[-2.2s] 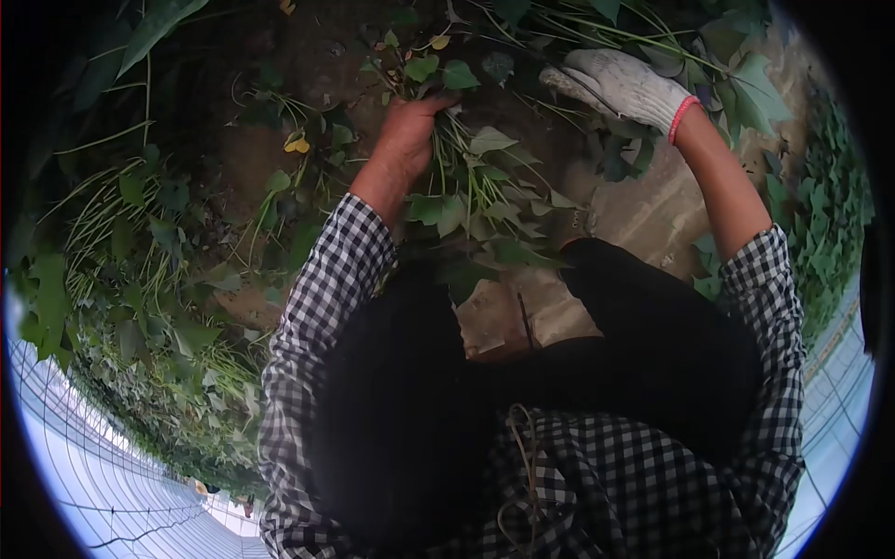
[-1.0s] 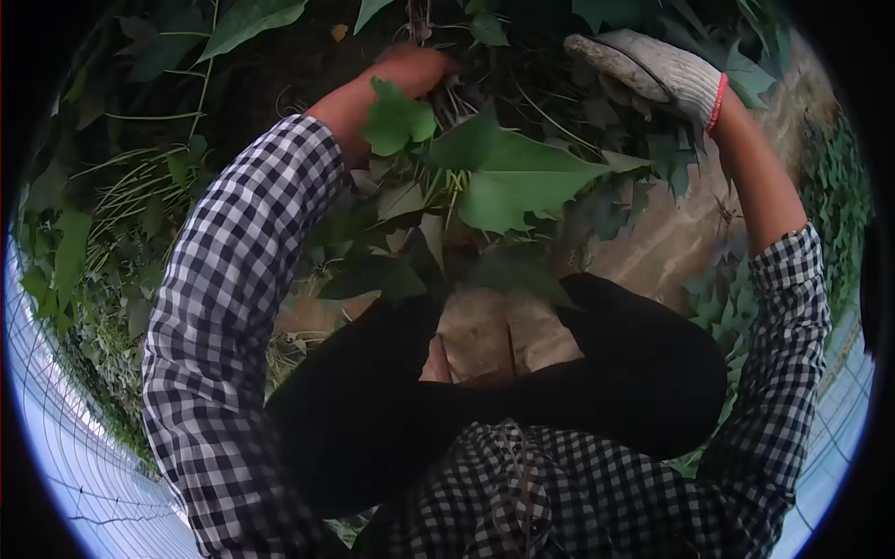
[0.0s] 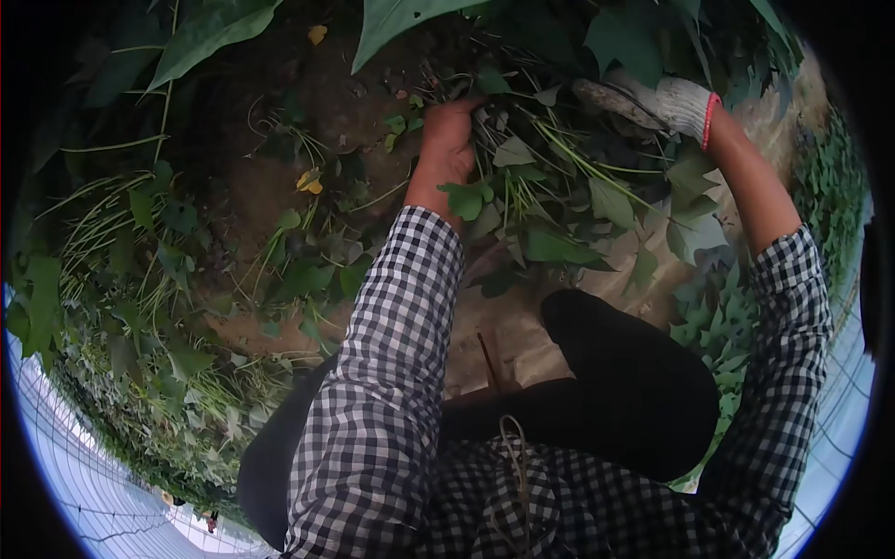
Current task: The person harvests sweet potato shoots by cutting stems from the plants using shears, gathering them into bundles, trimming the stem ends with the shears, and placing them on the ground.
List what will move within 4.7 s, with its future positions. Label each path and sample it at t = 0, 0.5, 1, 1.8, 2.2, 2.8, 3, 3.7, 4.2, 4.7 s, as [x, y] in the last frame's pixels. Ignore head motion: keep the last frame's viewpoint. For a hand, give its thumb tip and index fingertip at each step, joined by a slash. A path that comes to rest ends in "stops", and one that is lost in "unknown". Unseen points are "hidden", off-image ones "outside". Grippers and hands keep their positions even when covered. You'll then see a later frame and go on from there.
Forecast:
metal shears: [594, 81] [601, 83] [567, 85] [516, 91] [470, 9] outside [377, 15] outside [483, 47] [568, 90]
large bundle of sweet potato shoots: [531, 161] [532, 161] [533, 155] [542, 153] [316, 122] [132, 453] [221, 481] [343, 292] hidden hidden
left hand: [477, 96]/[476, 88] [487, 98]/[469, 82] [488, 98]/[465, 82] [502, 82]/[479, 75] [299, 87]/[280, 86] [93, 457]/[83, 455] [169, 478]/[163, 471] [321, 272]/[309, 264] [352, 149]/[359, 137] [450, 129]/[458, 123]
right hand: [589, 99]/[606, 106] [628, 77]/[623, 71] [641, 34]/[634, 37] [564, 73]/[556, 66] [470, 28]/[472, 29] [409, 16]/[427, 29] [397, 36]/[420, 48] [483, 5]/[497, 33] [490, 71]/[518, 76] [558, 90]/[568, 81]

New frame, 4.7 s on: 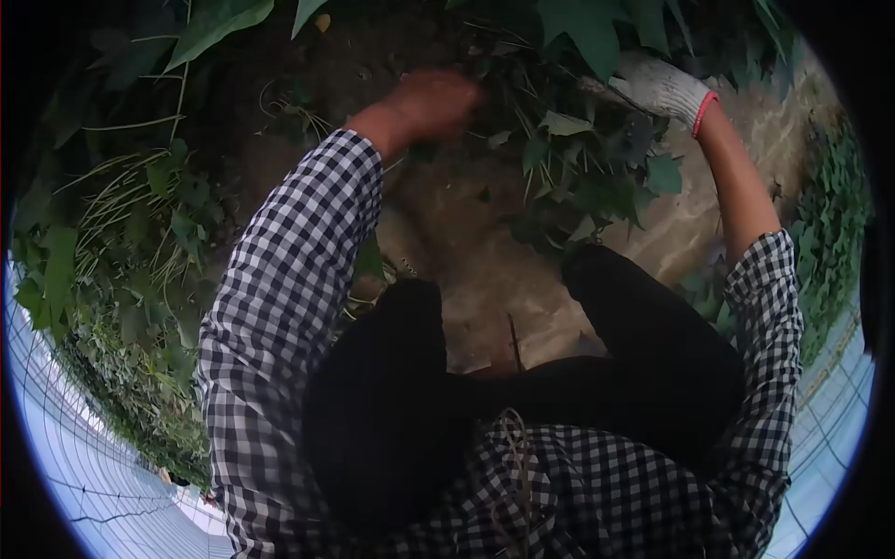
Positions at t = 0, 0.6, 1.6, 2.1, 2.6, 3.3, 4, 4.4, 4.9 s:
metal shears: [598, 81] [599, 73] [581, 61] [592, 61] [593, 86] [591, 68] [573, 65] [597, 68] [590, 72]
small bundle of sweet potato shoots: [548, 133] [540, 116] [545, 116] [545, 120] [524, 113] [521, 121] [519, 124] [539, 168] [570, 289]
left hand: [463, 112]/[471, 103] [510, 66]/[484, 62] [513, 51]/[481, 46] [507, 38]/[479, 42] [500, 39]/[470, 37] [491, 56]/[462, 45] [493, 51]/[474, 44] [532, 134]/[527, 120] [587, 262]/[598, 244]
right hand: [590, 83]/[598, 68] [599, 84]/[598, 68] [589, 70]/[611, 108] [597, 73]/[594, 76] [601, 90]/[603, 83] [587, 82]/[576, 96] [557, 74]/[576, 108] [585, 82]/[589, 93] [601, 81]/[592, 69]

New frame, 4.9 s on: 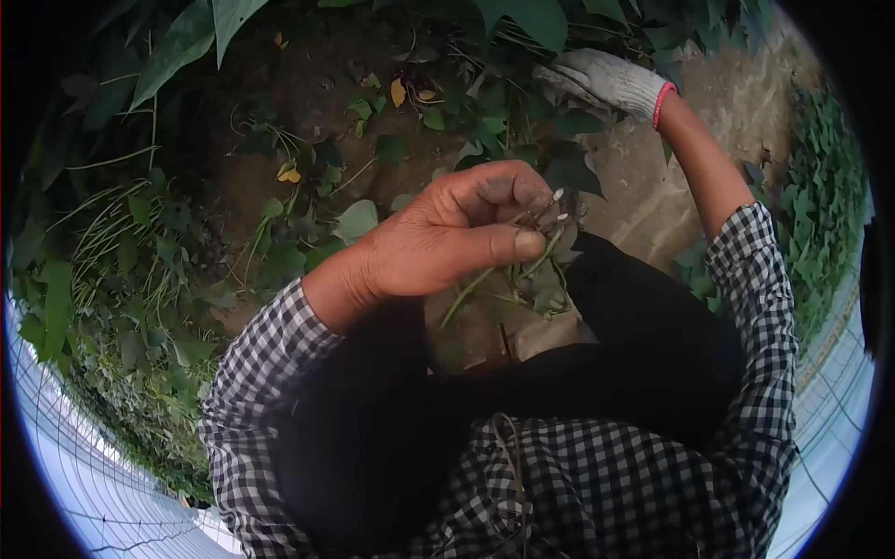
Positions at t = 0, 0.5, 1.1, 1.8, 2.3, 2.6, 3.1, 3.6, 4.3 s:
small bundle of sweet potato shoots: [517, 273] [395, 176] [395, 166] [524, 170] [507, 160] [483, 150] [498, 131] [335, 65] [308, 194]
left hand: [536, 246]/[548, 227] [507, 97]/[472, 71] [427, 102]/[423, 96] [517, 77]/[499, 89] [507, 80]/[476, 91] [478, 95]/[462, 105] [487, 88]/[491, 79] outside unknown
right hand: [561, 74]/[553, 64] [575, 69]/[569, 56] [572, 73]/[570, 60] [560, 54]/[564, 46] [556, 74]/[567, 66] [547, 80]/[559, 79] [600, 177]/[604, 178] [664, 226]/[654, 225] [630, 206]/[619, 205]

